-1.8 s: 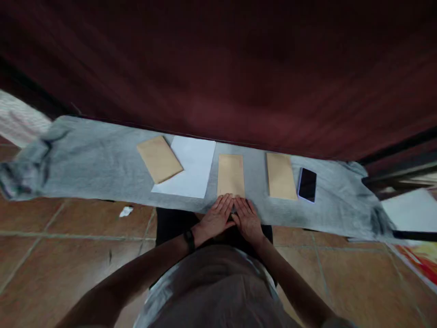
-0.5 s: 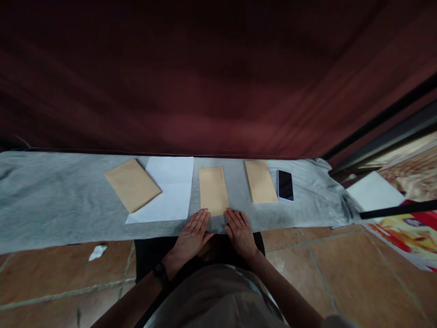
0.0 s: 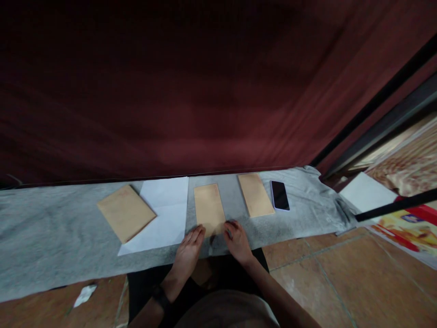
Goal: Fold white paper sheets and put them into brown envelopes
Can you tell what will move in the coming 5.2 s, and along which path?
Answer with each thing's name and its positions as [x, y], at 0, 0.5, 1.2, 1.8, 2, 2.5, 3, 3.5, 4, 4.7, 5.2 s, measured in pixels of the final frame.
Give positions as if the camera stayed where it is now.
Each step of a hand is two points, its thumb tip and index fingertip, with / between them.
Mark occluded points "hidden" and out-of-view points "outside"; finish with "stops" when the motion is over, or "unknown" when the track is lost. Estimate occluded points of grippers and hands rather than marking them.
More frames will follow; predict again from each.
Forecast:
brown envelope: [209, 209] [209, 208] [209, 208] [209, 208] [209, 208] [210, 208] [209, 207] [210, 199] [213, 210] [214, 207] [215, 205]
left hand: [195, 244]/[206, 232] [202, 236]/[209, 224] [220, 197]/[219, 187] [222, 246]/[221, 228] [219, 254]/[217, 232] [206, 242]/[214, 232] [212, 236]/[216, 227] [205, 224]/[206, 228] [222, 229]/[224, 231] [221, 250]/[221, 231] [213, 248]/[212, 230]
right hand: [227, 231]/[221, 226] [222, 244]/[218, 230] [221, 245]/[217, 229] [221, 246]/[218, 231] [224, 245]/[221, 231] [230, 235]/[226, 227] [221, 227]/[223, 225] [232, 215]/[227, 214] [222, 228]/[219, 226] [227, 231]/[223, 219] [222, 244]/[220, 229]

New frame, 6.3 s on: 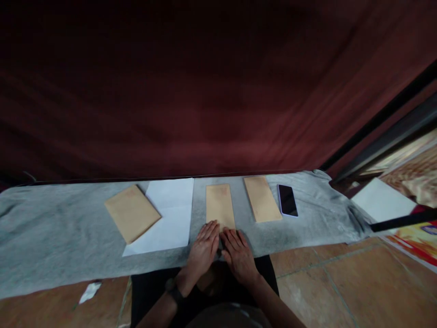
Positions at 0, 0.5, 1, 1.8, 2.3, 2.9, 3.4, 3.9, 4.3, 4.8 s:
brown envelope: [220, 207] [220, 207] [220, 207] [220, 207] [220, 207] [222, 205] [230, 208] [221, 211] stops
left hand: [217, 240]/[222, 227] [229, 200]/[230, 190] [224, 238]/[227, 222] [220, 253]/[220, 234] [215, 244]/[215, 232] [220, 232]/[218, 219] [226, 231]/[224, 226] [214, 234]/[214, 231] [214, 230]/[213, 222] [231, 214]/[228, 201]
right hand: [223, 251]/[220, 235] [223, 247]/[220, 233] [223, 248]/[222, 234] [226, 246]/[224, 233] [228, 248]/[227, 232] [226, 237]/[226, 222] [235, 231]/[232, 237] [234, 245]/[229, 235] [229, 250]/[227, 233] [229, 250]/[227, 234]

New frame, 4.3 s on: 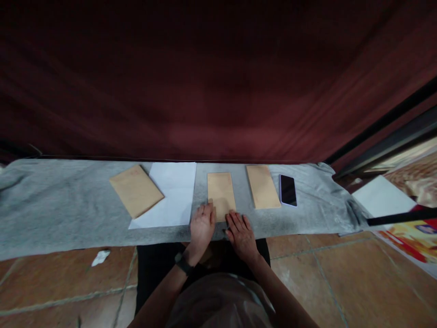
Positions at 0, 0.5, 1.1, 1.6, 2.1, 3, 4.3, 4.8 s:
left hand: [213, 212]/[213, 204] [231, 198]/[229, 187] [231, 195]/[235, 186] [229, 217]/[233, 204] [223, 243]/[226, 219] [215, 244]/[221, 224] stops

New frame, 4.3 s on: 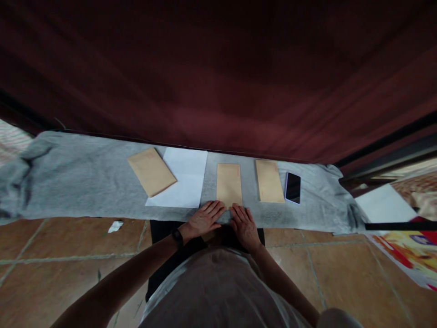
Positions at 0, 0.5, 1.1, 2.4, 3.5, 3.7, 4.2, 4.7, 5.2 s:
left hand: [221, 226]/[225, 210] [222, 225]/[225, 210] [223, 226]/[228, 211] [223, 221]/[226, 207] [239, 184]/[239, 174] [238, 181]/[240, 171] [238, 183]/[240, 174] [236, 209]/[241, 198] [226, 224]/[231, 209]

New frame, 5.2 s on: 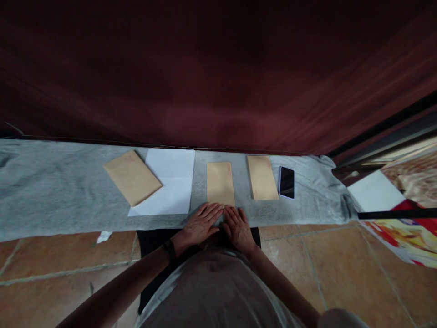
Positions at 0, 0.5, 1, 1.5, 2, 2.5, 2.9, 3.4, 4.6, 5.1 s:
brown envelope: [220, 184] [220, 186] [220, 184] [218, 183] [221, 183] [224, 185] [229, 187] [266, 172] [263, 177] [264, 177]
left hand: [219, 228]/[224, 211] [207, 220]/[215, 213] [209, 215]/[217, 213] [210, 201]/[213, 207] [218, 205]/[216, 205] [219, 209]/[217, 207] [225, 210]/[221, 206] [215, 207]/[213, 205] stops
right hand: [226, 225]/[223, 211] [234, 215]/[231, 204] [226, 214]/[221, 203] [223, 209]/[216, 201] [234, 205]/[230, 206] [232, 203]/[233, 208] [231, 209]/[229, 212] [267, 195]/[267, 202] [267, 196]/[265, 200] unknown

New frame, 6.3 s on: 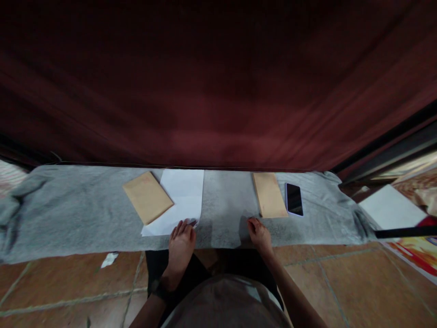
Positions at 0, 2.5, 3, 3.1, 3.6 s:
white paper sheet: [180, 200] [230, 203] [227, 188] [231, 199] [229, 211]
left hand: [191, 231]/[193, 225] [212, 193]/[208, 193] [205, 191]/[205, 189] [204, 203]/[208, 200] [206, 219]/[213, 217]
right hand: [250, 224]/[246, 224] [248, 201]/[245, 199] [257, 187]/[254, 180] [256, 194]/[253, 186] [255, 236]/[245, 225]

